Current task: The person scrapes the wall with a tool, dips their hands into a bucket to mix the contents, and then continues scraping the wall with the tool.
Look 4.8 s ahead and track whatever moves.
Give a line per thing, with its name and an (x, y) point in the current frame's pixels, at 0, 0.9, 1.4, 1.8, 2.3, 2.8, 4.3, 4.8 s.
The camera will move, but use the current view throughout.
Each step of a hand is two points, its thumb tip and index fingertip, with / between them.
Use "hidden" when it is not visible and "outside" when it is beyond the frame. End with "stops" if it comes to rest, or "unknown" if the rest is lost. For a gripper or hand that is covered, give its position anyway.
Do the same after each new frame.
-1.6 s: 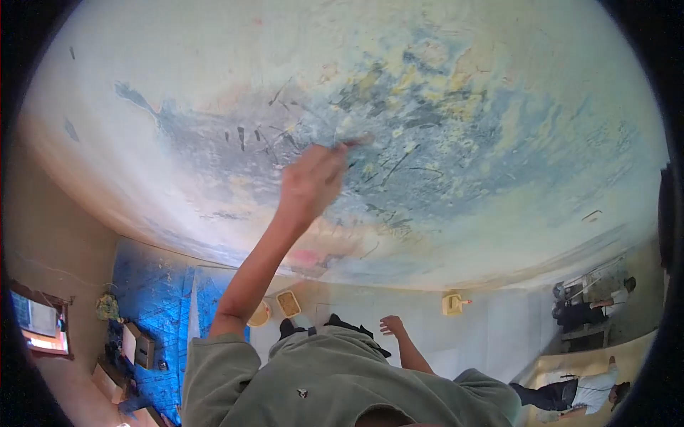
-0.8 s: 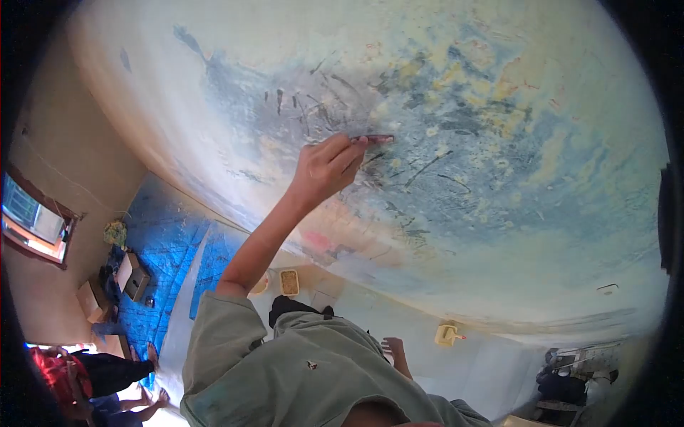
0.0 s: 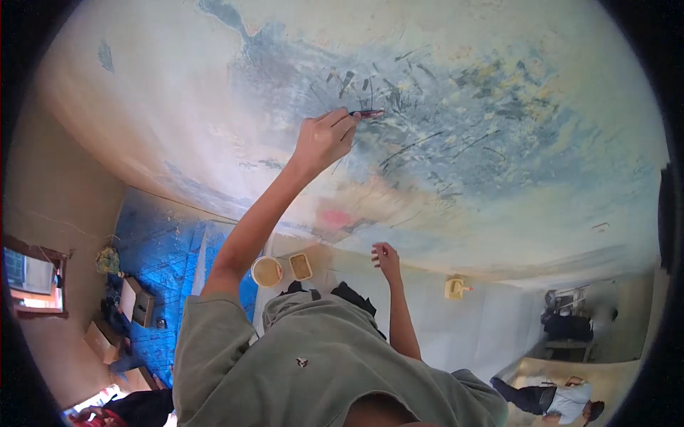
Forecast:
small rusty metal scraper blade: (368, 113) (310, 54) (330, 59) (342, 62) (356, 67) (371, 172) (373, 178) (393, 235)
left hand: (348, 110)/(348, 112) (310, 75)/(308, 86) (316, 74)/(316, 79) (334, 71)/(330, 72) (352, 94)/(344, 98) (364, 170)/(367, 173) (375, 181)/(372, 188) (391, 231)/(386, 230)
right hand: (379, 247)/(375, 246) (376, 310)/(373, 309) (373, 318)/(371, 317) (375, 306)/(373, 305) (371, 326)/(368, 325) (381, 329)/(380, 327) (424, 305)/(420, 306) (404, 239)/(398, 237)

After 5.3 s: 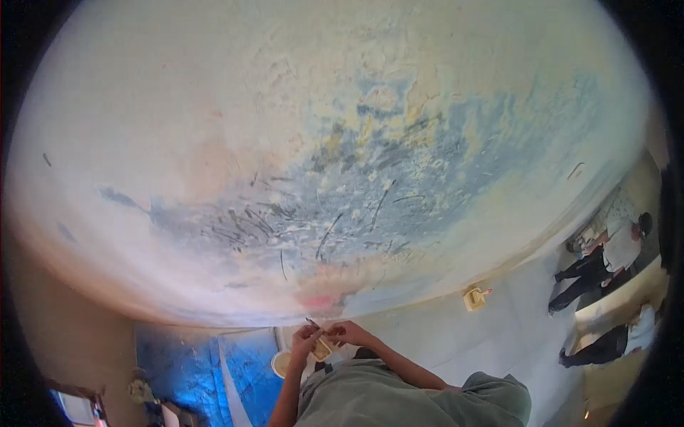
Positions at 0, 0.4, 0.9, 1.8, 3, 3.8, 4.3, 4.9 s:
small rusty metal scraper blade: (316, 326) (313, 326) (314, 332) (358, 323) (399, 325) (350, 356) (468, 167) (365, 158)
left hand: (320, 331)/(318, 331) (306, 327)/(302, 325) (319, 345)/(316, 341) (363, 330)/(358, 329) (400, 332)/(396, 334) (353, 364)/(355, 367) (295, 360)/(300, 353) (283, 363)/(290, 358)
right hand: (329, 339)/(327, 334) (321, 330)/(327, 325) (314, 332)/(314, 326) (353, 321)/(356, 312) (402, 325)/(403, 321) (357, 362)/(356, 356) (445, 195)/(460, 178) (386, 180)/(399, 134)

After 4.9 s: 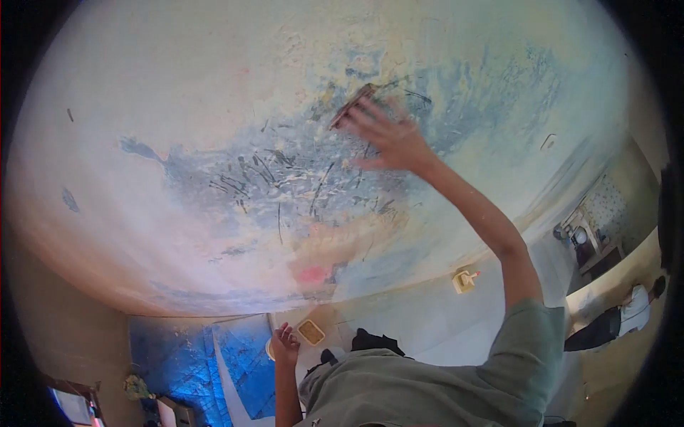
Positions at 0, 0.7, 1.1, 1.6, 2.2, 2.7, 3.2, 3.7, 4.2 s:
small rusty metal scraper blade: (352, 106) (400, 73) (377, 80) (358, 94) (441, 55) (443, 59) (434, 58) (448, 56) (397, 56)
left hand: (279, 328)/(285, 323) (287, 318)/(296, 314) (285, 324)/(292, 319) (282, 327)/(289, 322) (281, 330)/(288, 327) (281, 377)/(285, 377) (289, 365)/(291, 366) (283, 373)/(286, 373) (287, 368)/(289, 367)
right hand: (368, 124)/(376, 87) (388, 129)/(391, 89) (369, 147)/(361, 106) (381, 100)/(404, 59) (382, 103)/(401, 71) (400, 95)/(413, 70) (382, 115)/(385, 88) (395, 102)/(404, 76) (374, 108)/(380, 83)

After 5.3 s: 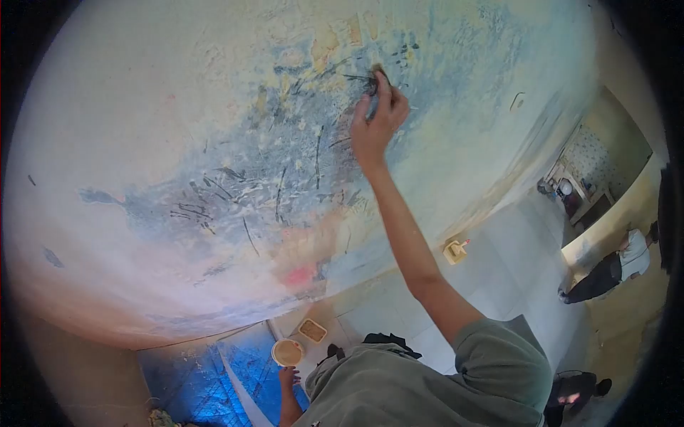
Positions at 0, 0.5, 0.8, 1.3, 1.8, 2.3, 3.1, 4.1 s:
small rusty metal scraper blade: (383, 77) (315, 215) (356, 261) (428, 245) (475, 226) (468, 222) (457, 230) (449, 240)
left hand: (293, 367)/(294, 366) (303, 380)/(306, 381) (298, 354)/(303, 358) (428, 258)/(422, 244) (474, 244)/(469, 229) (463, 236)/(461, 222) (453, 241)/(452, 226) (445, 247)/(445, 236)
right hand: (342, 114)/(343, 92) (328, 216)/(318, 203) (361, 261)/(356, 247) (435, 242)/(425, 230) (478, 236)/(474, 218) (471, 230)/(469, 209) (462, 234)/(457, 215) (454, 242)/(450, 229)

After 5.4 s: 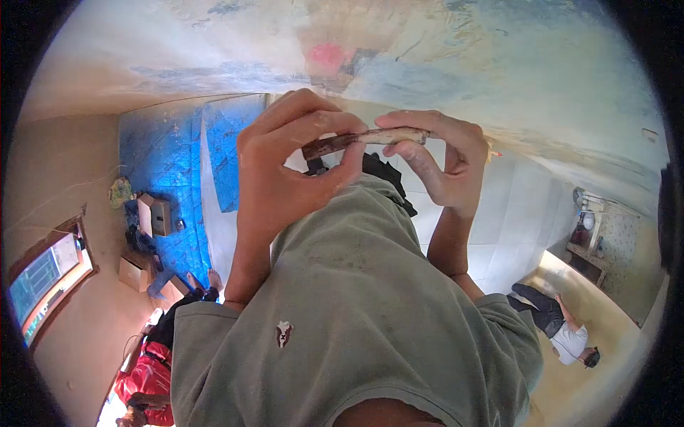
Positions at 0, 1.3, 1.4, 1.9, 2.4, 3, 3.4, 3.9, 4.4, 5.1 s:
small rusty metal scraper blade: (366, 140) (525, 161) (532, 161) (533, 144) (448, 111) (276, 105) (279, 122) hidden hidden hidden
left hand: (350, 143)/(359, 124) (521, 161)/(533, 152) (529, 159)/(538, 151) (531, 145)/(535, 139) (432, 108)/(427, 104) (273, 116)/(274, 112) (280, 125)/(283, 128) (274, 138)/(271, 141) stops
right hand: (396, 145)/(390, 119) (537, 160)/(535, 153) (543, 160)/(540, 155) (544, 143)/(538, 137) (459, 105)/(447, 94) (278, 94)/(272, 68) (280, 116)/(281, 112) (271, 138)/(271, 135) (276, 137)/(278, 139) (275, 142)/(280, 144)

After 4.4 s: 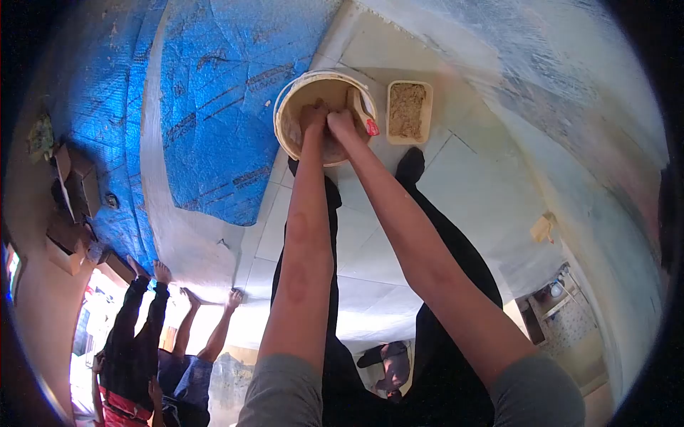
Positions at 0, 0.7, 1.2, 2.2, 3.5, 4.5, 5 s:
small rusty metal scraper blade: hidden hidden hidden hidden (342, 197) hidden outside
left hand: (325, 102)/(320, 109) (319, 101)/(314, 108) (318, 103)/(312, 104) (316, 102)/(308, 106) (344, 159)/(341, 163) unknown
right hand: (328, 111)/(329, 112) (322, 121)/(331, 127) (326, 120)/(332, 124) (326, 124)/(333, 120) (342, 197)/(346, 195) unknown

